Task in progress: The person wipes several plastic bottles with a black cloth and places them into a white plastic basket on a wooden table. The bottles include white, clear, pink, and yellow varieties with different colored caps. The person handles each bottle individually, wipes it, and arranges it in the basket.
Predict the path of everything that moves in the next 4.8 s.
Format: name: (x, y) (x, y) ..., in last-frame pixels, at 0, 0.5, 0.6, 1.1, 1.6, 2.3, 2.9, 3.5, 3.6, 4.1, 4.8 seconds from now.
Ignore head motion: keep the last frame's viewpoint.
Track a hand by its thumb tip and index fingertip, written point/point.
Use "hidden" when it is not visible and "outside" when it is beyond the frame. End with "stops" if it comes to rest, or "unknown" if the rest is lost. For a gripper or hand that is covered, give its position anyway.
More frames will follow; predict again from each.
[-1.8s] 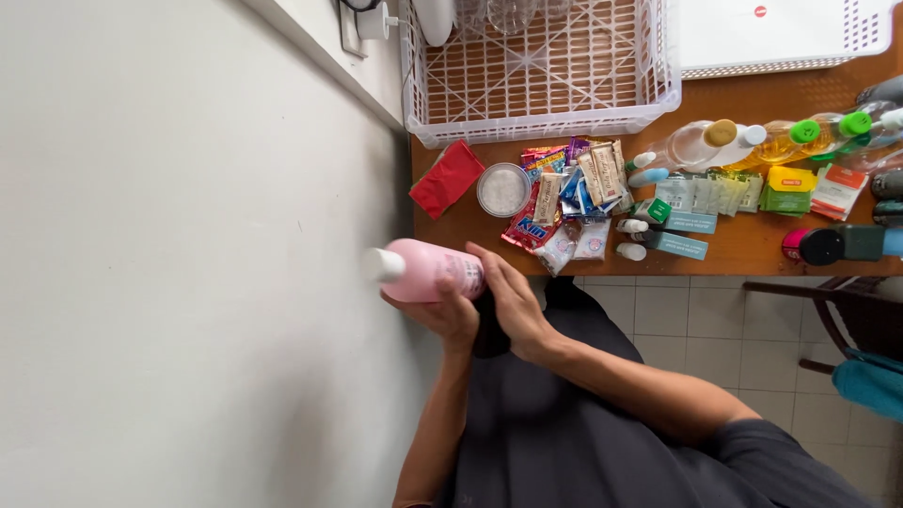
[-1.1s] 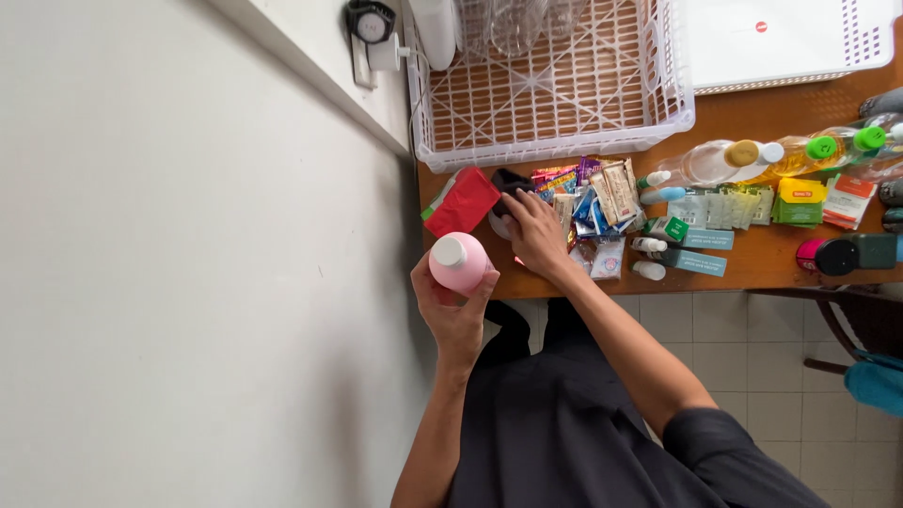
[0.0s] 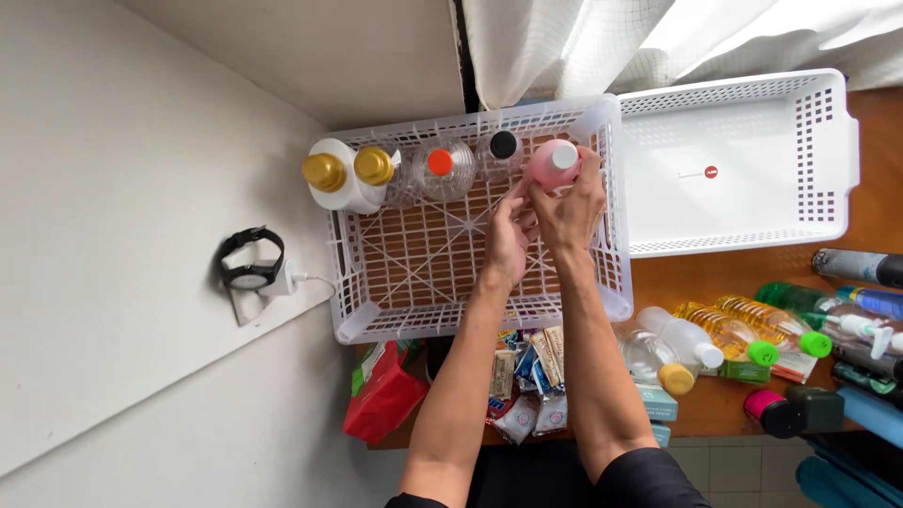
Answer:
pink bottle with white cap: (552, 167) (543, 151) (538, 150) (541, 160) stops
black cloth: (439, 356) (439, 356) (439, 356) (439, 356) (439, 356) (439, 356) (439, 356) (445, 352) (444, 331) (427, 480) (448, 486)
black body spray can: (858, 265) (858, 265) (858, 265) (858, 265) (858, 265) (850, 270) (802, 422) (402, 481) (399, 483) outside outside
left hand: (513, 196)/(529, 176) (516, 187)/(531, 167) (514, 191)/(530, 172) (543, 308)/(552, 270) (815, 415)/(813, 377) outside (830, 502)/(879, 463) outside/(392, 505) outside/(384, 505) outside/(440, 505) outside
right hand: (531, 177)/(572, 150) (521, 155)/(564, 129) (520, 162)/(568, 127) (569, 367)/(590, 337) outside (902, 294)/outside outside (441, 420)/(443, 389) (446, 390)/(436, 374) outside outside

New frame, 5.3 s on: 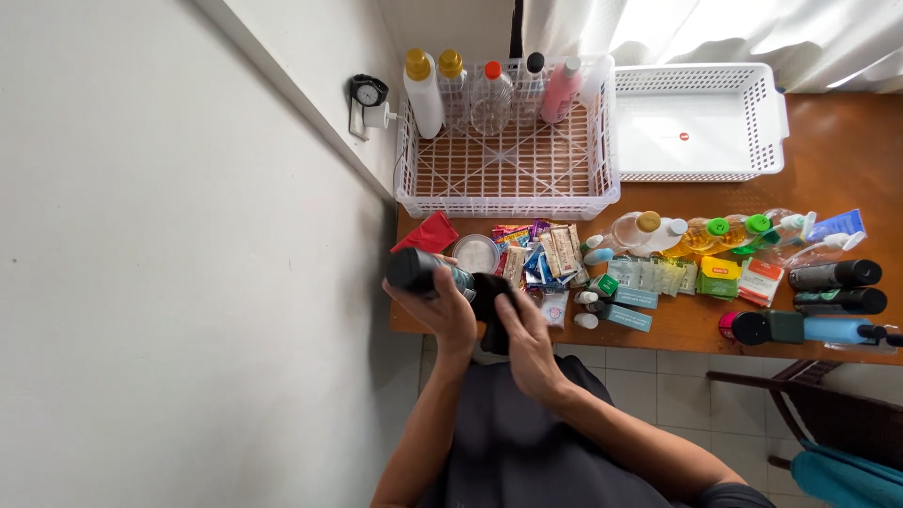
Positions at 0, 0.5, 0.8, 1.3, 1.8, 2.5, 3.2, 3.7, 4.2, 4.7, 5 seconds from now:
black cloth: (492, 306) (492, 254) (449, 286) (457, 279) (471, 273) (472, 308) (480, 256) (450, 301) (451, 249) (473, 271) (470, 252)
black body spray can: (433, 275) (497, 323) (444, 275) (433, 257) (446, 254) (417, 280) (481, 317) (415, 281) (462, 314) (440, 328) (411, 305)
left hand: (444, 270)/(408, 263) (475, 280)/(514, 306) (410, 260)/(459, 256) (407, 249)/(449, 260) (411, 254)/(423, 236) (378, 284)/(408, 263) (459, 276)/(494, 272) (372, 276)/(420, 265) (417, 260)/(456, 245) (422, 296)/(443, 304) (418, 287)/(414, 283)
right hand: (500, 303)/(485, 300) (484, 251)/(485, 239) (456, 315)/(443, 280) (460, 315)/(451, 278) (487, 274)/(481, 235) (474, 297)/(464, 272) (469, 247)/(461, 229) (450, 332)/(432, 308) (446, 276)/(429, 245) (471, 242)/(475, 246) (450, 261)/(462, 237)

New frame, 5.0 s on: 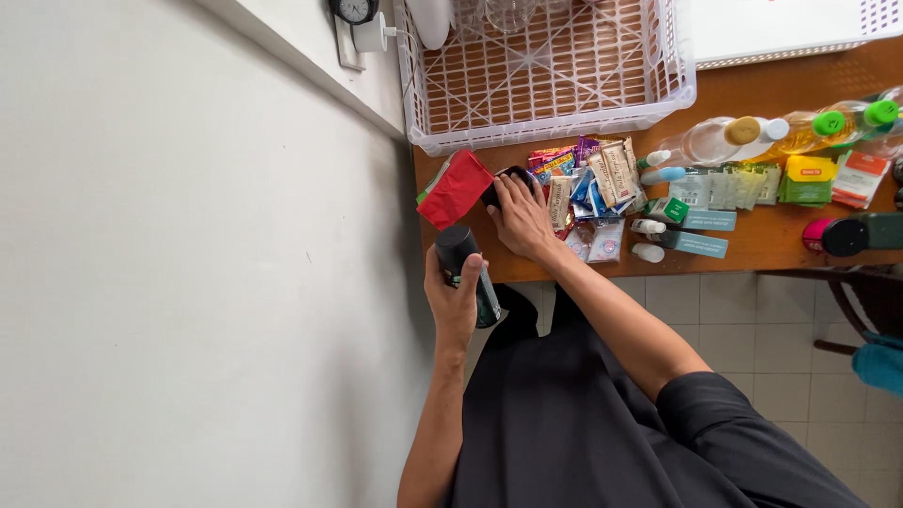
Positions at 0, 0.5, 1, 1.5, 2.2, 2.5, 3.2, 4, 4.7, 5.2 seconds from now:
black body spray can: (467, 275) (560, 145) outside outside outside outside outside stops
clear bottle with yellow cap: (717, 140) (717, 140) (717, 140) (717, 140) (717, 140) (717, 140) (717, 140) (699, 131) (531, 235) (451, 304)
left hand: (475, 255)/(464, 245) (595, 155)/(551, 110) outside outside outside outside (663, 130)/(659, 98) (712, 159)/(702, 116) (570, 248)/(508, 216) (443, 303)/(414, 274)
right hand: (492, 203)/(503, 172) (584, 150)/(607, 76) outside outside outside outside (787, 113)/(817, 79) (742, 133)/(756, 92) (586, 197)/(584, 168) (492, 198)/(496, 192)

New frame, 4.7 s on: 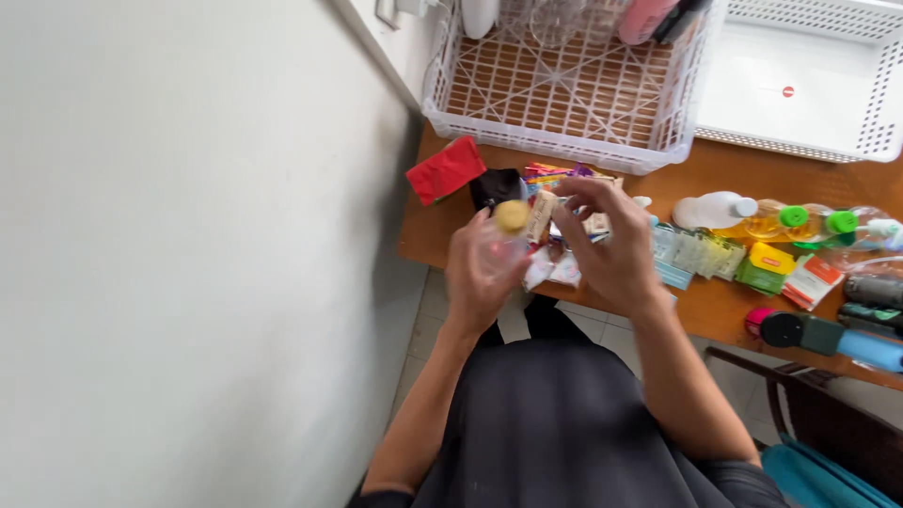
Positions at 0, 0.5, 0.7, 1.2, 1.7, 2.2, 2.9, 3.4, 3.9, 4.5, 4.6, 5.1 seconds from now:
black cloth: (497, 188) (482, 198) (460, 249) (443, 261) (507, 193) (470, 219) (493, 234) (488, 204) (489, 212) (496, 218) (466, 238) (455, 261)
clear bottle with yellow cap: (502, 243) (410, 286) (427, 271) (446, 255) (479, 270) (470, 242) (431, 217) (482, 246) (485, 258) (486, 246) (479, 251) (410, 209)
left hand: (530, 258)/(483, 211) (399, 275)/(382, 243) (384, 248)/(402, 226) (401, 237)/(430, 221) (477, 241)/(481, 217) (441, 203)/(466, 175) (427, 240)/(372, 199) (453, 201)/(466, 196) (460, 219)/(493, 193) (446, 207)/(491, 205) (437, 210)/(481, 201) (377, 207)/(410, 192)
right hand: (557, 212)/(563, 185) (479, 201)/(485, 198) (462, 259)/(466, 250) (436, 260)/(450, 219) (501, 181)/(492, 168) (472, 217)/(492, 163) (520, 220)/(491, 232) (495, 189)/(507, 140) (480, 182)/(476, 160) (494, 184)/(500, 149) (474, 203)/(498, 149) (463, 239)/(466, 205)

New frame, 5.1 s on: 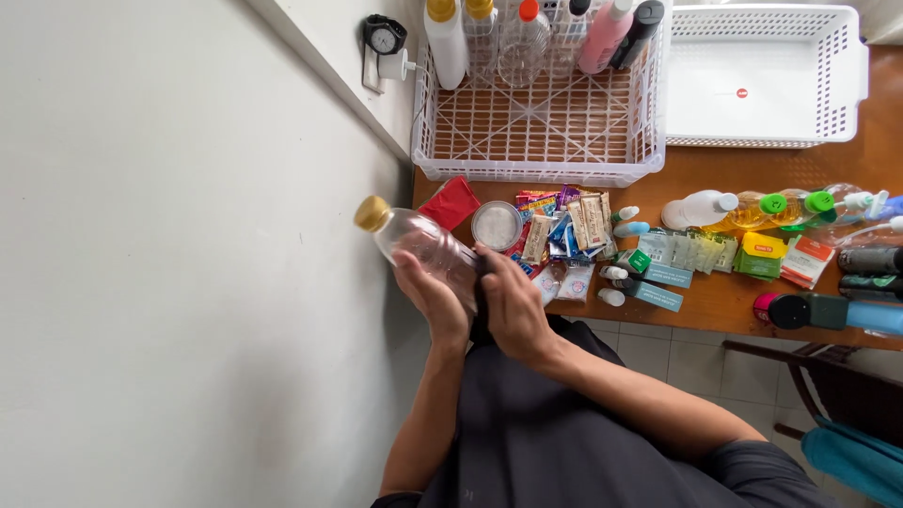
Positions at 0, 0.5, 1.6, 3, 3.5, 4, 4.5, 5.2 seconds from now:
black cloth: (481, 294) (500, 268) (479, 228) (516, 238) stops
clear bottle with yellow cap: (427, 251) (456, 261) (475, 288) (500, 162) (467, 63) (450, 57) (454, 64) (460, 83)
left hand: (402, 254)/(428, 235) (417, 269)/(438, 236) (463, 251)/(490, 262) (522, 200)/(471, 138) (474, 104)/(455, 51) (470, 98)/(444, 31) (493, 92)/(451, 40) (507, 181)/(496, 133)
right hand: (488, 272)/(485, 240) (519, 255)/(512, 226) (493, 207)/(480, 202) (496, 203)/(519, 130) (465, 98)/(484, 50) (454, 96)/(470, 49) (454, 100)/(471, 88) (511, 143)/(524, 113)

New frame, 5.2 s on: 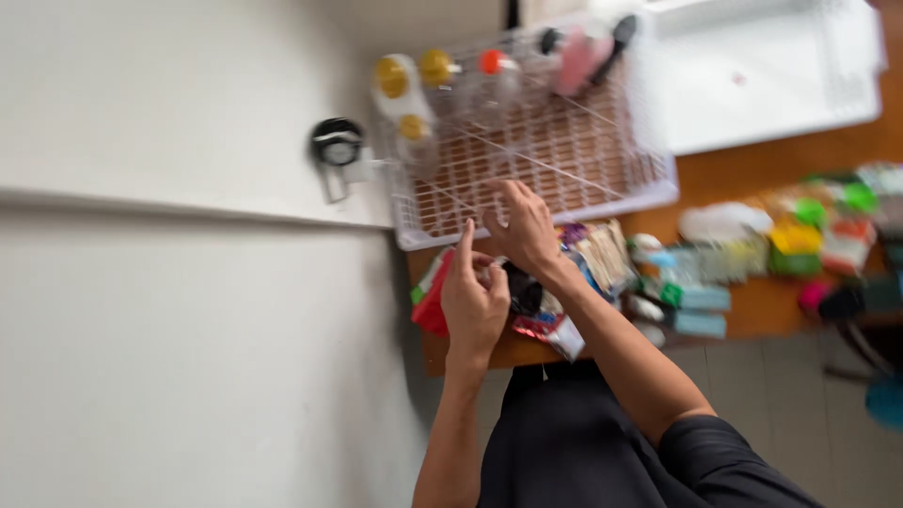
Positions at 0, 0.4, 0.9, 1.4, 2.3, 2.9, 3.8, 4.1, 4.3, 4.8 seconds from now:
black cloth: (522, 289) (522, 289) (522, 289) (522, 289) (509, 319) (496, 329) (499, 334) (522, 330) (499, 367) (459, 402)
frosted white bottle with white cap: (724, 223) (724, 223) (711, 223) (723, 259) (461, 381) (507, 380) (465, 372) (451, 358) (511, 371) (478, 358)
left hand: (494, 265)/(469, 218) (631, 295)/(632, 262) (712, 250)/(711, 220) (752, 297)/(722, 231) (441, 401)/(429, 367) (500, 414)/(480, 360) (499, 413)/(431, 392) (462, 408)/(405, 376) (475, 395)/(477, 354) (454, 369)/(488, 331)
right hand: (486, 210)/(493, 176) (701, 260)/(709, 245) (733, 223)/(755, 214) (756, 270)/(780, 241) (522, 326)/(518, 317) (489, 342)/(475, 338) (519, 355)/(496, 343) (532, 353)/(522, 341) (508, 410)/(496, 362) (498, 437)/(466, 423)

